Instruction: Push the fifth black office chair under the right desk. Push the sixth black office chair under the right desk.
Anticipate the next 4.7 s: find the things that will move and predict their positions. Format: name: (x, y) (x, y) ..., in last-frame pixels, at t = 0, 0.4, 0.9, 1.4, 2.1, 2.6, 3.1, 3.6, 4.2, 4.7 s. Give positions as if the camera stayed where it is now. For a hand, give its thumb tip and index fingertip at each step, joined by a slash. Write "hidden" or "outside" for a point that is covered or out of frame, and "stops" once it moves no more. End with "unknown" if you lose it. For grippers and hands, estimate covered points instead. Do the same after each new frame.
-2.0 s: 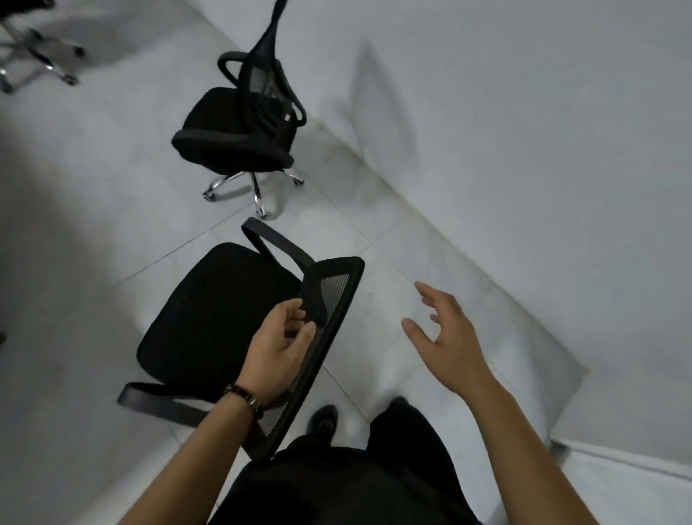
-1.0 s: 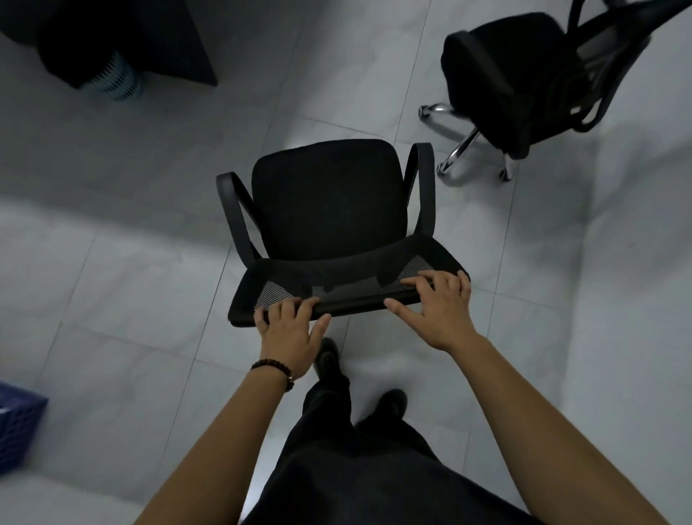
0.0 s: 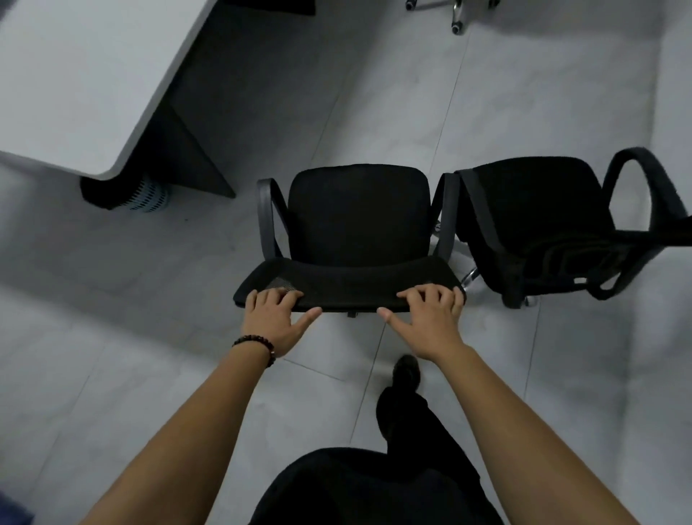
black mesh office chair: (357, 238) (357, 173) (322, 98) (303, 73) (276, 81) (281, 88) (280, 96) stops
left hand: (317, 307)/(300, 293) (340, 212)/(319, 216) (322, 105)/(310, 118) (319, 44)/(299, 70) (315, 3)/(299, 44) (318, 12)/(302, 48) outside outside outside (571, 129)/(581, 117)
right hand: (384, 308)/(401, 294) (398, 200)/(412, 196) (368, 73)/(387, 82) (354, 7)/(364, 25) outside outside outside outside (546, 20)/(595, 9) (691, 215)/outside

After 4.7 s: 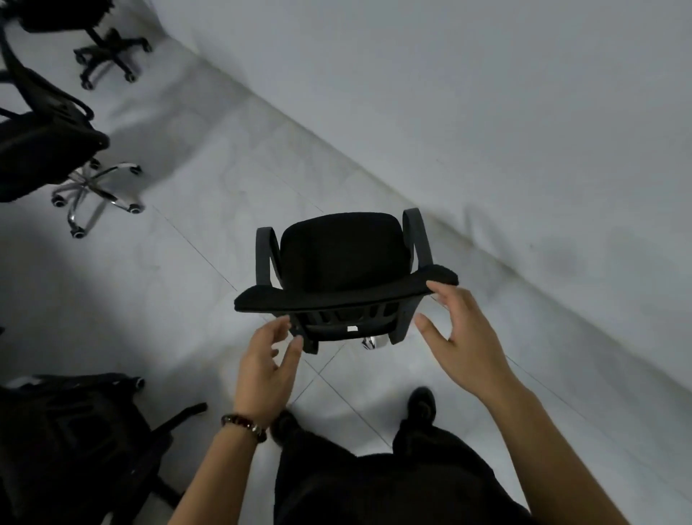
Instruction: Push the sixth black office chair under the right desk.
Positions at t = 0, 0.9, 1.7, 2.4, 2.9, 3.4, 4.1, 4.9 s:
black mesh office chair with white tag: (346, 276) (340, 256) (298, 202) (177, 223) (68, 238) outside outside outside
left hand: (299, 338)/(293, 320) (311, 260)/(299, 268) (305, 160)/(296, 188) (120, 181)/(129, 211) outside/(5, 209) outside outside outside
right hand: (419, 315)/(427, 281) (377, 239)/(389, 234) (333, 116)/(332, 120) (148, 135)/(165, 140) outside/(16, 142) outside outside outside

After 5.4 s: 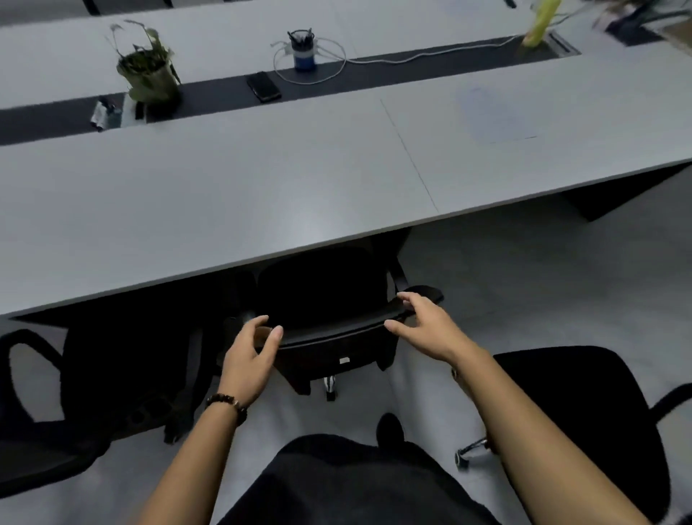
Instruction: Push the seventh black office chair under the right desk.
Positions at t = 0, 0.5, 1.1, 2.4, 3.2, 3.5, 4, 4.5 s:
black mesh office chair with chrome base: (589, 411) (589, 411) (589, 411) (560, 444) (529, 354) (505, 306) (473, 270) (471, 265)
left hand: (279, 329)/(270, 318) (327, 421)/(332, 406) outside outside outside outside/(656, 394) (638, 309)/(595, 306) (638, 287)/(590, 289)
right hand: (386, 321)/(399, 294) outside outside outside outside outside (690, 292)/(669, 280) (683, 271)/(660, 262)

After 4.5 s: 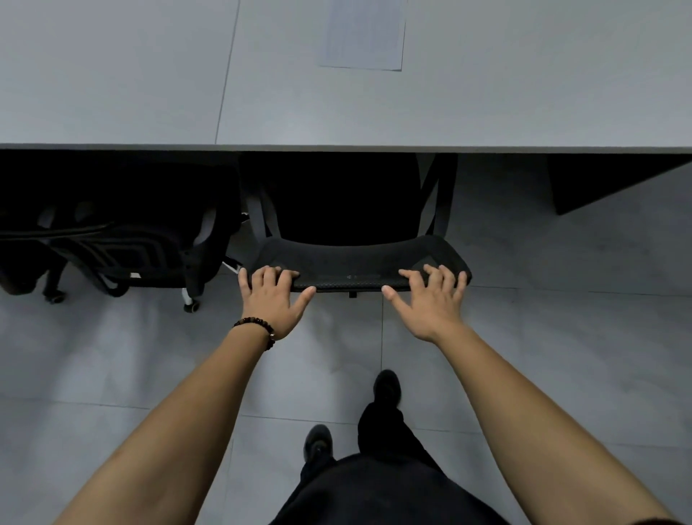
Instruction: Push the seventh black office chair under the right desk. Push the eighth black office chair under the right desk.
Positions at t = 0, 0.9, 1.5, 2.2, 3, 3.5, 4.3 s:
left hand: (311, 286)/(293, 275) (266, 307)/(252, 278) outside/(351, 495) outside unknown
right hand: (388, 287)/(404, 270) (416, 311)/(433, 281) outside unknown

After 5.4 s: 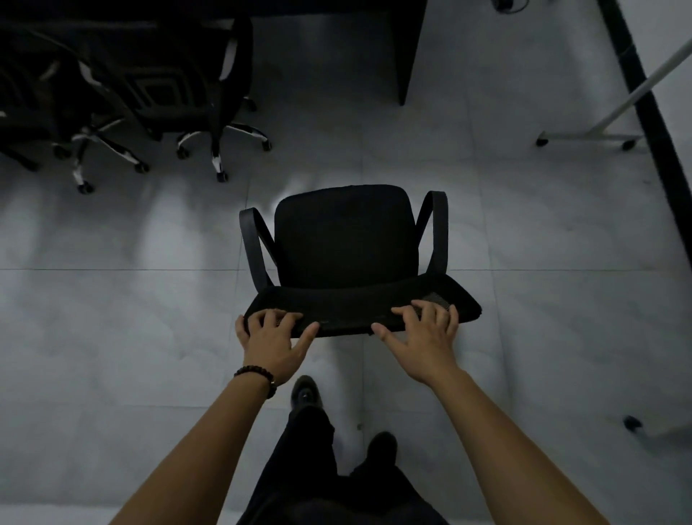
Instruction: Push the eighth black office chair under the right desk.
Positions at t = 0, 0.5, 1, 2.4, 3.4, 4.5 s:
black mesh office chair with chrome base: (173, 81) (173, 81) (173, 81) (173, 81) (150, 34) outside
black mesh office chair with black base: (351, 260) (328, 185) (330, 139) (343, 101) stops
left hand: (314, 325)/(301, 317) (272, 171)/(262, 179) (280, 73)/(270, 90) outside/(281, 13) (190, 24)/(195, 12) outside/(279, 14)
right hand: (379, 324)/(395, 308) (327, 172)/(345, 175) (329, 75)/(344, 87) outside/(348, 16) outside/(328, 14) outside/(366, 14)

